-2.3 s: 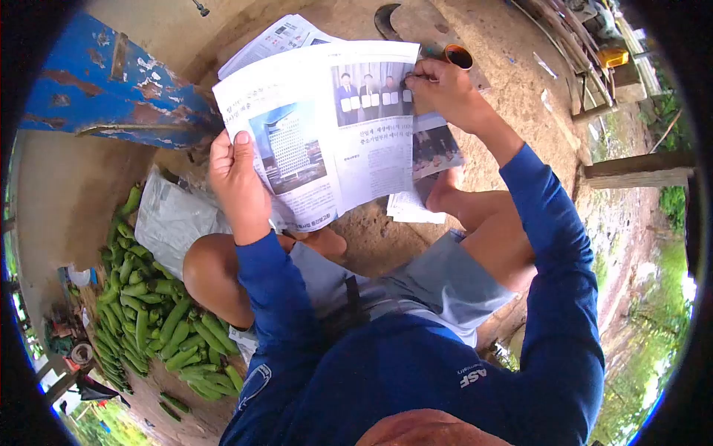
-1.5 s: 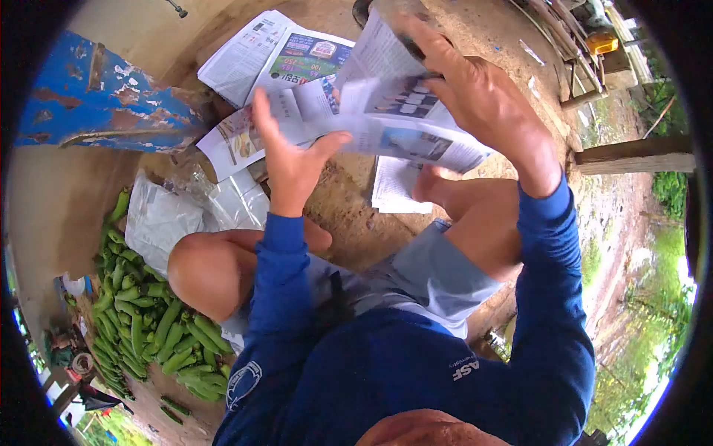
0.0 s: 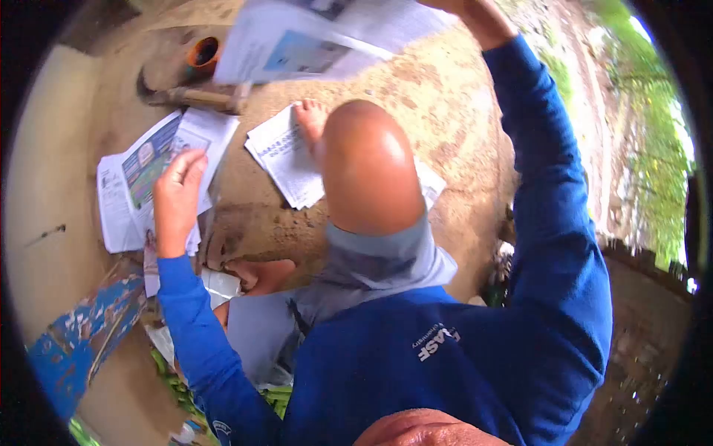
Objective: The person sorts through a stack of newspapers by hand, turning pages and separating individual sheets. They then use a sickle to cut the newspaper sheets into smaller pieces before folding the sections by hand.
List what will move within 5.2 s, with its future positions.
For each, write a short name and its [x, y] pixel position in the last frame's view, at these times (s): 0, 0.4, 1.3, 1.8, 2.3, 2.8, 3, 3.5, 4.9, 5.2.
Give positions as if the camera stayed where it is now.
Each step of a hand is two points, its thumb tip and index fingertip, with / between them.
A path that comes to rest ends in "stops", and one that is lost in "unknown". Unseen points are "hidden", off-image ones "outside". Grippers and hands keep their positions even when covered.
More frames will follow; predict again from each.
newspaper sheet with building photo: hidden [346, 25] [308, 84] stops
newspaper strip with colour photos: [204, 151] [204, 151] [204, 151] [181, 213] [179, 215] [139, 233] [140, 228] [107, 238] [148, 330] [127, 290]

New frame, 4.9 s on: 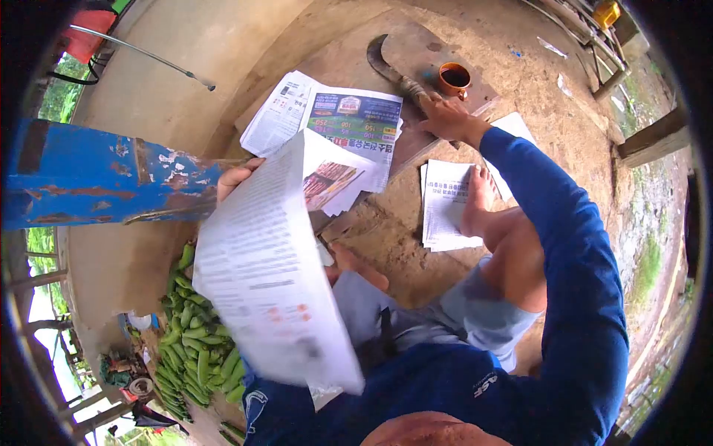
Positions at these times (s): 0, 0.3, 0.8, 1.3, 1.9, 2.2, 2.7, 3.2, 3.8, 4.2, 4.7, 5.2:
newspaper strip with colour photos: [278, 245] [289, 195] [274, 211] [256, 224] [252, 192] [257, 205] [282, 236] [293, 244] [291, 257] [290, 263] [267, 205] [242, 170]
sickle with wooden handle: [414, 91] [414, 86] [396, 57] [441, 180] [373, 162] [371, 143] [435, 172] [420, 193] [343, 194] [341, 191] [343, 136] hidden
left hand: [248, 198]/[243, 173] [232, 184]/[236, 181] [211, 209]/[211, 219] [190, 230]/[198, 239] [217, 221]/[223, 169] [267, 219]/[262, 196] [273, 234]/[280, 215] [287, 242]/[295, 224] [291, 251]/[297, 233] [290, 253]/[293, 242] [256, 193]/[265, 185] [249, 170]/[265, 167]
right hand: [424, 122]/[422, 94] [424, 107]/[427, 92] [455, 81]/[448, 50] [527, 141]/[500, 114] [526, 118]/[480, 69] [524, 93]/[463, 44] [525, 137]/[494, 102] [503, 167]/[478, 132] [455, 155]/[422, 122] [452, 148]/[417, 118] [393, 135]/[391, 103] [304, 147]/[312, 133]

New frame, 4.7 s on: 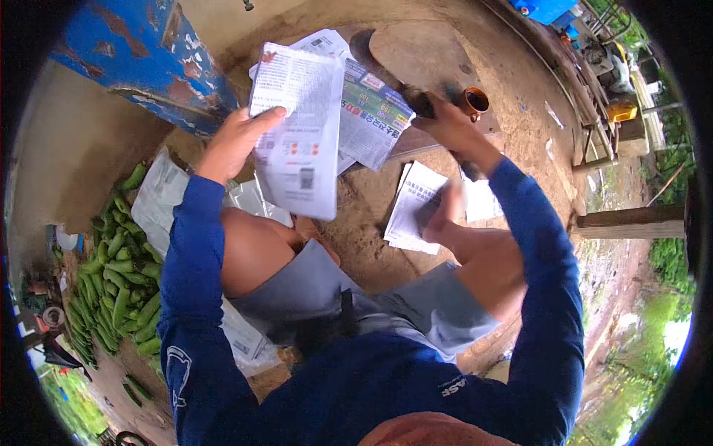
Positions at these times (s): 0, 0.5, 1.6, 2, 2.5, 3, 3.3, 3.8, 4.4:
newspaper strip with colour photos: [299, 128] [287, 84] [315, 67] [324, 96] [331, 128] [362, 95] [388, 69] [355, 89] [333, 118]
sickle with wooden handle: [414, 98] hidden hidden hidden [409, 147] stops
left hand: [282, 114]/[289, 112] [280, 90]/[292, 97] [298, 74]/[307, 71] [309, 90]/[309, 90] [306, 128]/[289, 118] [334, 123]/[327, 64] [347, 105]/[335, 62] [322, 81]/[304, 104] [323, 78]/[309, 85]
right hand: [421, 123]/[428, 96] [344, 94]/[350, 87] [345, 105]/[355, 89] [360, 103]/[361, 103] [358, 130]/[357, 124] [380, 72]/[369, 54] [419, 26]/[395, 22] [402, 63]/[415, 80] [365, 98]/[357, 65]

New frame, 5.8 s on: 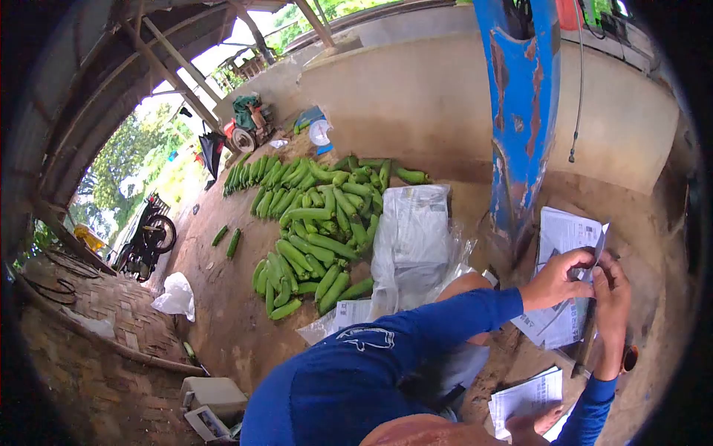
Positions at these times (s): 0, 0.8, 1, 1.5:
newspaper strip with colour photos: [590, 265] [578, 280] [581, 273] [583, 264]
left hand: [588, 293]/[594, 259] [582, 290]/[587, 264] [583, 280]/[588, 265] [581, 274]/[577, 272]

